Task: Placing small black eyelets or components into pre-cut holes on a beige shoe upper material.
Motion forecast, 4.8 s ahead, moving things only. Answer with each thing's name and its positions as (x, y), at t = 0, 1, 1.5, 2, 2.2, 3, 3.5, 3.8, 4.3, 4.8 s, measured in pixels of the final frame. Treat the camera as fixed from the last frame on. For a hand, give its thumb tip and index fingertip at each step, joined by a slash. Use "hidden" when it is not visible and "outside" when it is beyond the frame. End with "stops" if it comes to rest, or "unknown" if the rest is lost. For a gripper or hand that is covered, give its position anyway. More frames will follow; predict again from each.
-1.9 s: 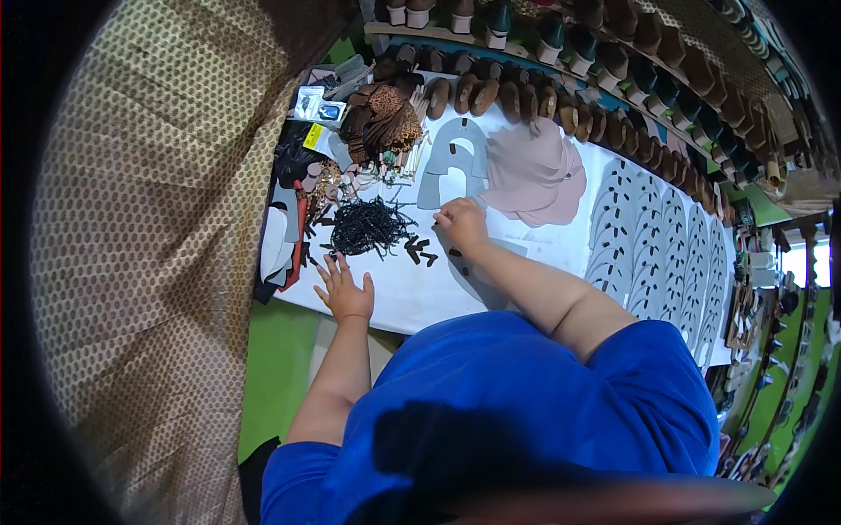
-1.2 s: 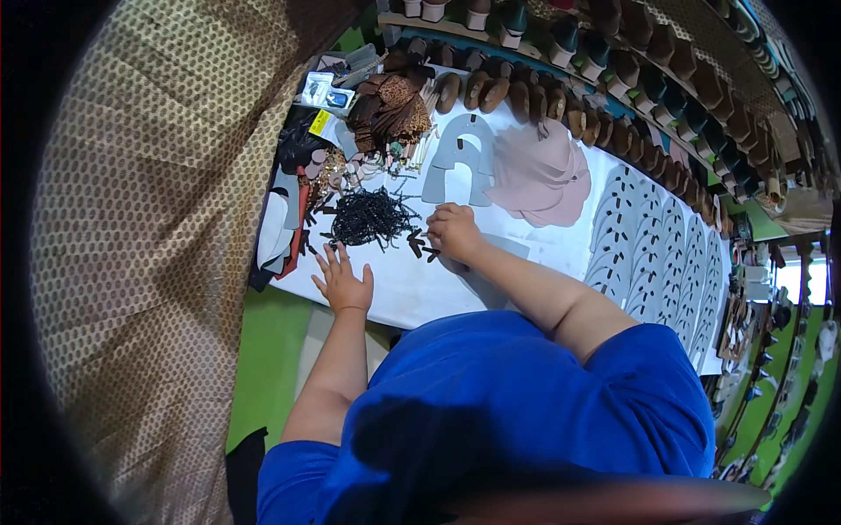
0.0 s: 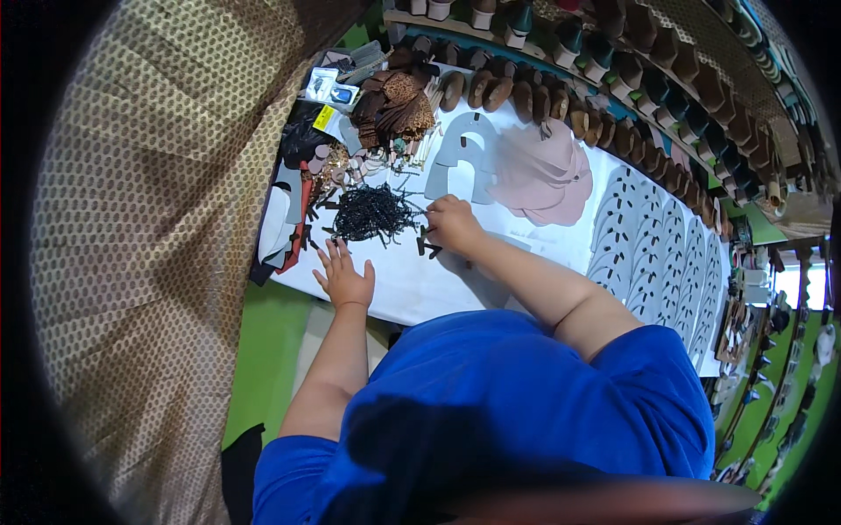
small black strip: (428, 227) (440, 215) (429, 227) (446, 214) (443, 213) (440, 214) (445, 225) (451, 216) hidden hidden
right hand: (435, 234)/(433, 228) (446, 217)/(444, 210) (438, 240)/(435, 235) (459, 209)/(458, 205) (453, 206)/(450, 202) (451, 216)/(442, 209) (450, 235)/(448, 231) (455, 221)/(453, 218) (434, 230)/(432, 222) (432, 248)/(434, 242)

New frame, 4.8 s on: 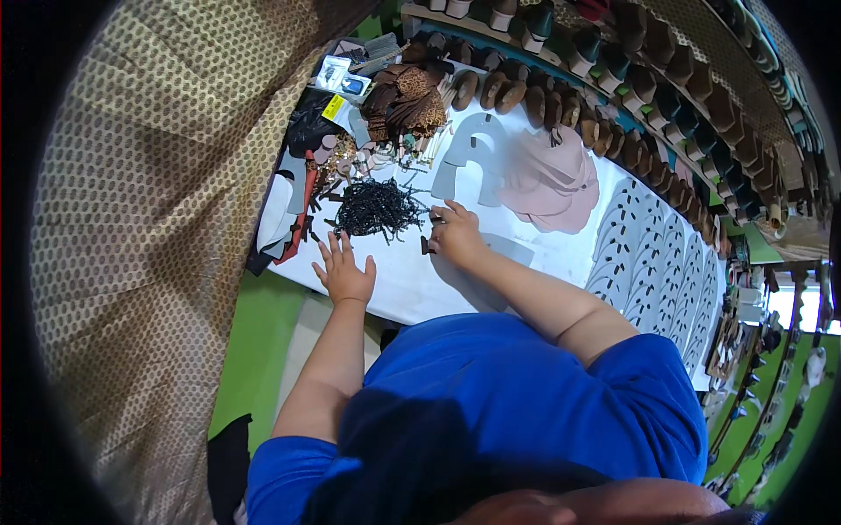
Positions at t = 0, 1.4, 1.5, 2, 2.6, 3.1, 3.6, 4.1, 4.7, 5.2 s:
grey U-shaped shoe upper: (497, 247) (497, 247) (497, 247) (497, 247) (497, 247) (497, 247) (497, 247) (497, 247) (487, 270) (597, 333)
small black strip: (431, 247) (388, 249) (360, 250) (326, 251) (440, 250) (435, 253) (423, 255) stops
right hand: (435, 247)/(437, 241) (402, 247)/(405, 246) (387, 235)/(390, 235) (389, 189)/(389, 182) (527, 268)/(528, 261) (541, 286)/(543, 279) (481, 273)/(480, 245) unknown

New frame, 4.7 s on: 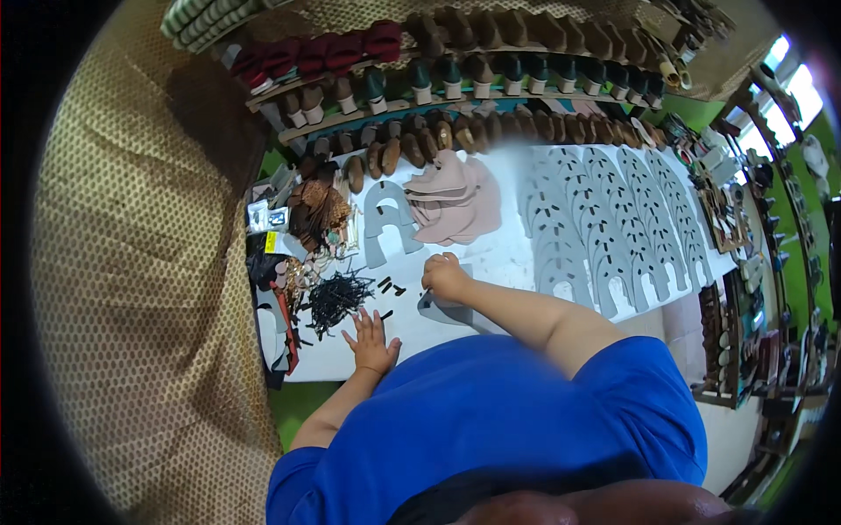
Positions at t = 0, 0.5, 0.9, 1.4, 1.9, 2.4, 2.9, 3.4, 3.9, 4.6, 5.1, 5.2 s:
grey U-shaped shoe upper: (436, 299) (547, 293) (646, 312) (614, 276) stops
grey U-shaped shoe upper: (384, 190) (384, 190) (384, 190) (384, 190) (384, 190) (384, 190) (384, 190) (384, 190) (383, 207) (443, 300) stops
left hand: (398, 340)/(375, 312) (409, 315)/(398, 282) (427, 292)/(419, 259) unknown
right hand: (434, 292)/(431, 289) (552, 282)/(543, 275) (646, 314)/(645, 309) (616, 281)/(617, 274) (606, 270)/(616, 247) (591, 283)/(607, 262) (430, 254)/(433, 232) (393, 187)/(391, 175) (378, 199)/(378, 193) (437, 288)/(432, 285) (404, 290)/(407, 288) (405, 285)/(407, 283)

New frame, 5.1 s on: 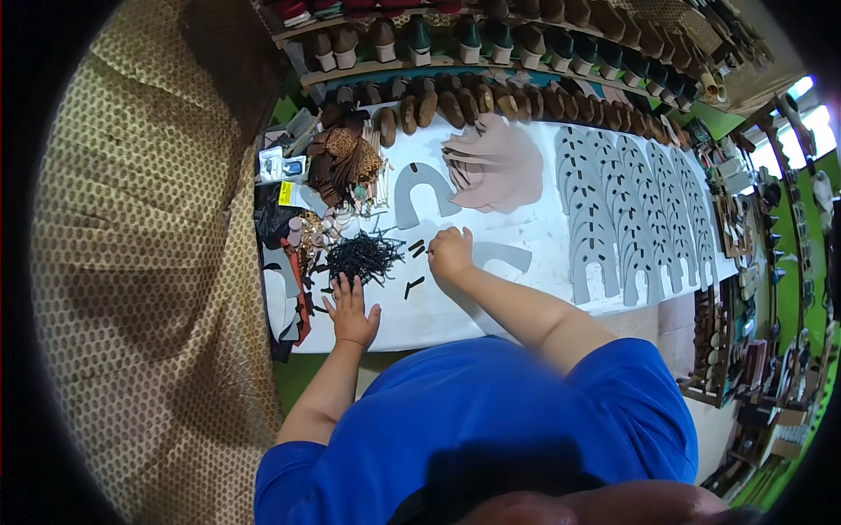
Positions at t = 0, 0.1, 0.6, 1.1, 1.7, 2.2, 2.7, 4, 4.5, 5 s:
small black strip: (430, 253) (431, 253) (431, 258) (432, 259) (461, 260) (469, 253) (464, 257) hidden hidden (457, 250)
right hand: (432, 255)/(434, 253) (434, 250)/(436, 249) (487, 254)/(486, 252) (480, 256)/(481, 253) (494, 271)/(483, 259) (489, 273)/(477, 256) (493, 273)/(487, 258) (491, 273)/(483, 252) (494, 264)/(492, 235) (501, 255)/(500, 250)

